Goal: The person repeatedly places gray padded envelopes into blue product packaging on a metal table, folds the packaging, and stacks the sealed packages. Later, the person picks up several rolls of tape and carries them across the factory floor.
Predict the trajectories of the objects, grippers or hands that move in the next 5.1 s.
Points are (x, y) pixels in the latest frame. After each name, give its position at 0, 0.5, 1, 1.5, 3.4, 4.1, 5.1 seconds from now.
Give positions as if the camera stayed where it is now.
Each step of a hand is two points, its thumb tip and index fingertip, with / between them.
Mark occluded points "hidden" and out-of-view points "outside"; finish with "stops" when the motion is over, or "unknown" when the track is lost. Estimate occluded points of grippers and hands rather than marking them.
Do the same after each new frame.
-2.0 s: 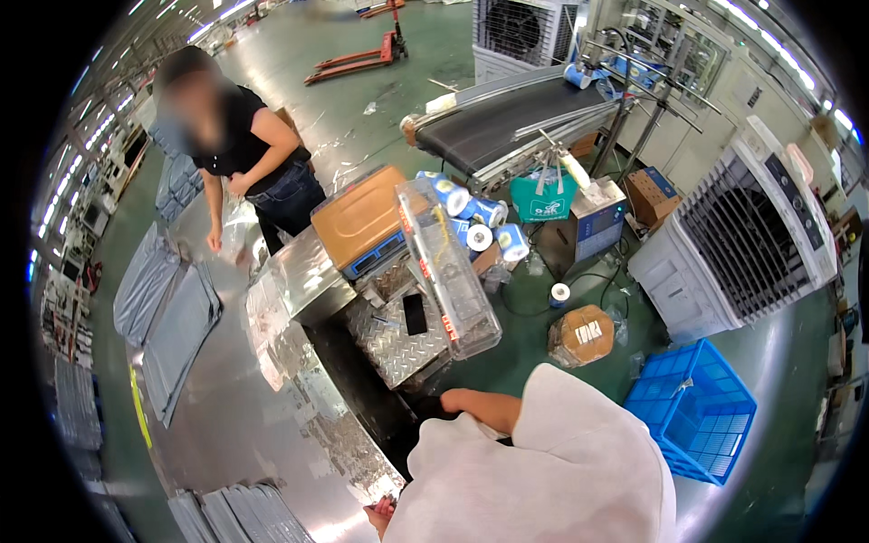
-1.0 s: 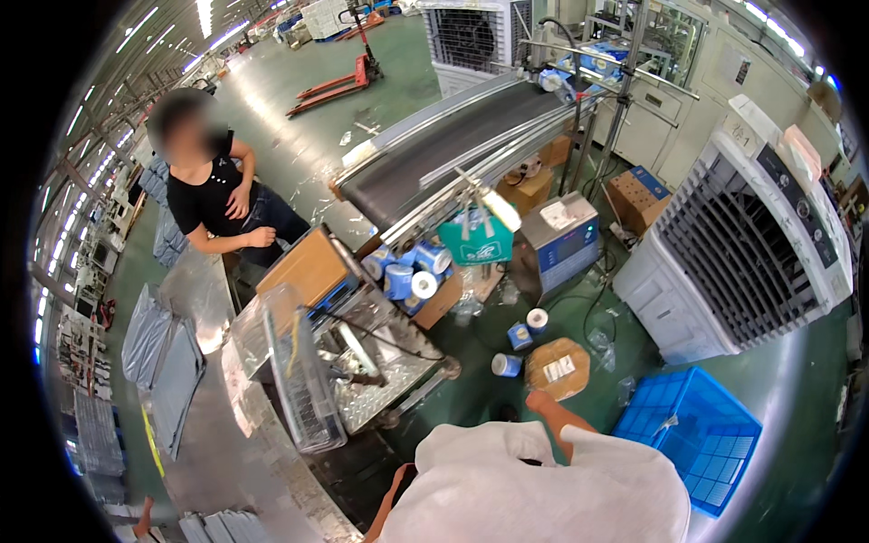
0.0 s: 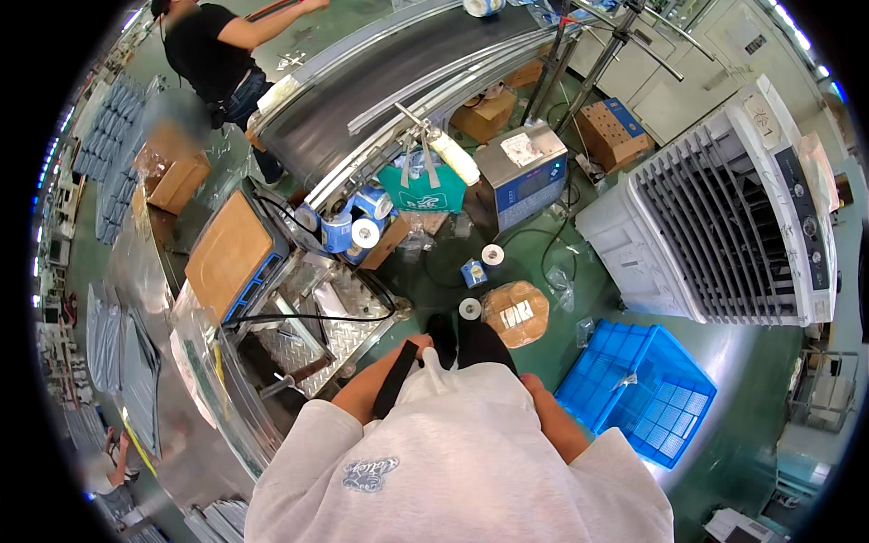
left hand: (430, 355)/(425, 353) (413, 364)/(413, 366) (442, 318)/(438, 299) (471, 288)/(467, 266) (415, 286)/(407, 282) (347, 267)/(348, 287) (359, 265)/(358, 282)
right hand: (516, 379)/(515, 382) (506, 353)/(507, 355) (472, 320)/(481, 315) (474, 311)/(477, 309) (518, 274)/(511, 272) (303, 130)/(306, 98) (390, 250)/(391, 257)

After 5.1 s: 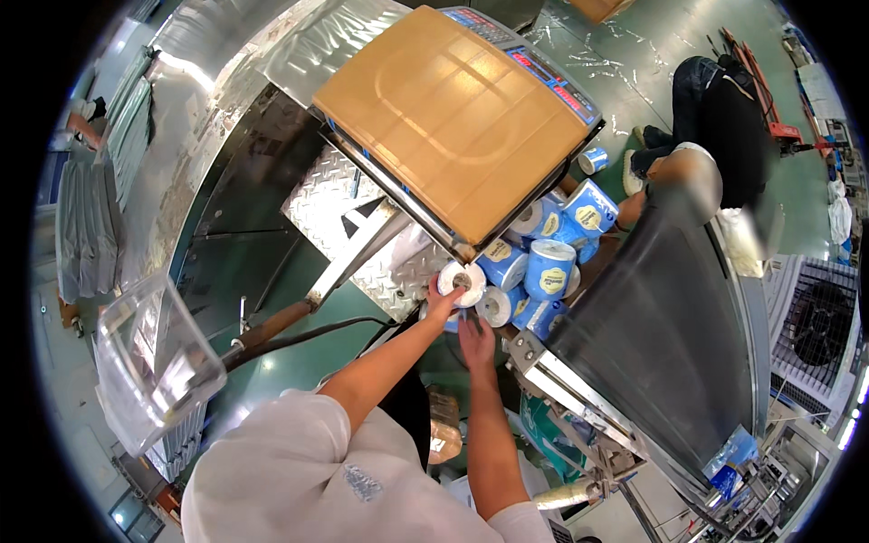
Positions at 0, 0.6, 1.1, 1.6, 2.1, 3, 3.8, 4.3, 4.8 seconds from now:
blue-wrapped paper roll: (462, 284) (510, 273) (531, 235) (515, 262) hidden hidden hidden hidden hidden
cardboard box of paper rolls: (543, 265) (543, 265) (543, 265) (515, 277) (462, 341) (451, 309) (450, 316) (450, 319) (442, 337)
left hand: (461, 288)/(440, 276) (489, 291)/(485, 269) (499, 246)/(503, 250) (487, 274)/(487, 254) (452, 269)/(454, 263) (459, 186)/(458, 179) (472, 192)/(471, 185) (501, 253)/(499, 248) (491, 294)/(491, 285)
right hand: (483, 321)/(474, 315) (508, 330)/(500, 326) (505, 321)/(503, 314) (503, 350)/(502, 341) (461, 352)/(464, 355) (456, 337)/(457, 339) (458, 335)/(448, 338) (428, 365)/(420, 365) (402, 397)/(401, 393)

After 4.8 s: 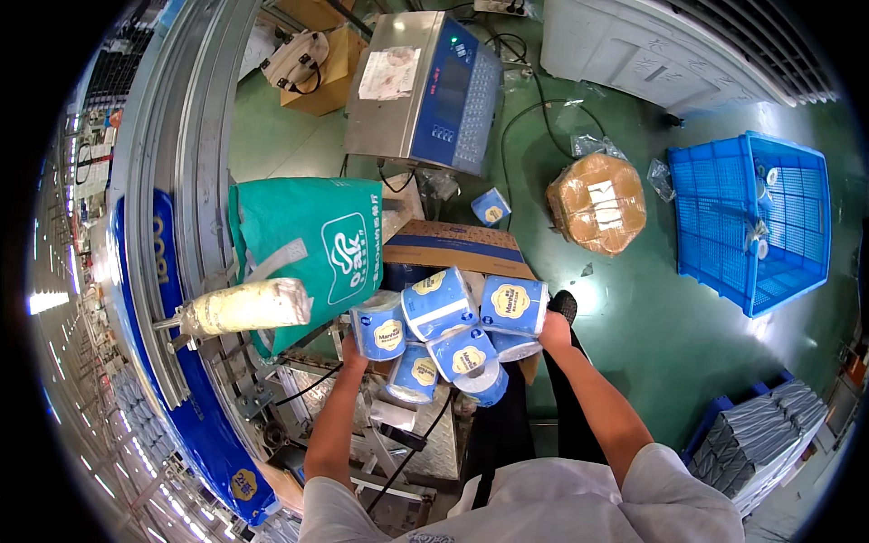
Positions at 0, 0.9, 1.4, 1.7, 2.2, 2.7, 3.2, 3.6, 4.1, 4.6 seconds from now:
cardboard box of paper rolls: (448, 323) (670, 433) outside outside outside outside outside outside hidden hidden
left hand: (370, 332)/(369, 331) (545, 380)/(535, 370) (659, 335)/(653, 320) (668, 315)/(664, 300) (689, 318)/(690, 312) (685, 303)/(686, 297) (636, 353)/(633, 341) (632, 354)/(638, 340) (639, 172)/(630, 171) outside
right hand: (538, 319)/(538, 318) (695, 406)/(693, 403) (692, 465)/(691, 463) (680, 479)/(681, 475) (669, 490)/(670, 486) (670, 480)/(669, 479) (703, 481)/(705, 475) (736, 440)/(741, 430) (806, 242)/(804, 236) (757, 3)/outside

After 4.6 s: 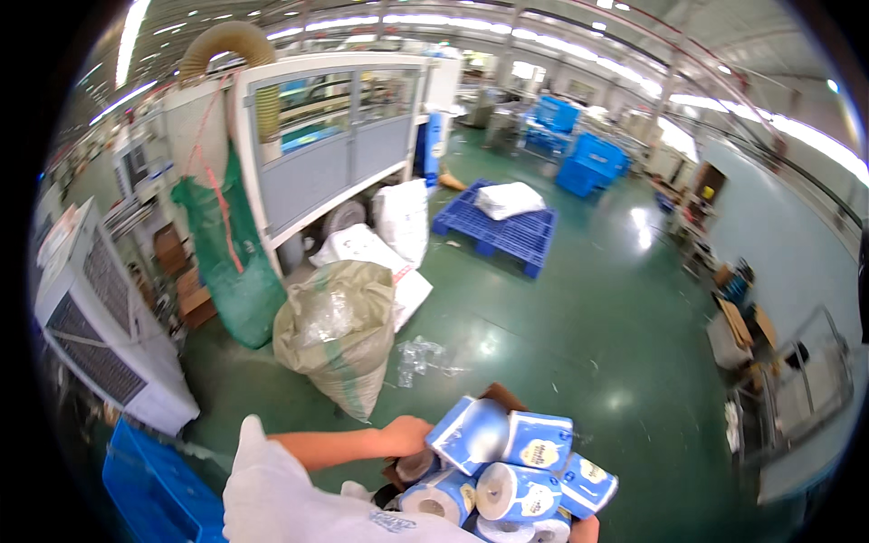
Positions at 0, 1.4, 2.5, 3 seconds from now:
cardboard box of paper rolls: (500, 472) (611, 234) (605, 181) (593, 168)
left hand: (426, 442)/(432, 439) (585, 219)/(584, 222) (588, 173)/(586, 176) (579, 162)/(577, 164)
right hand: (572, 518)/(573, 510) (644, 260)/(643, 263) (626, 194)/(627, 196) (612, 176)/(612, 178)

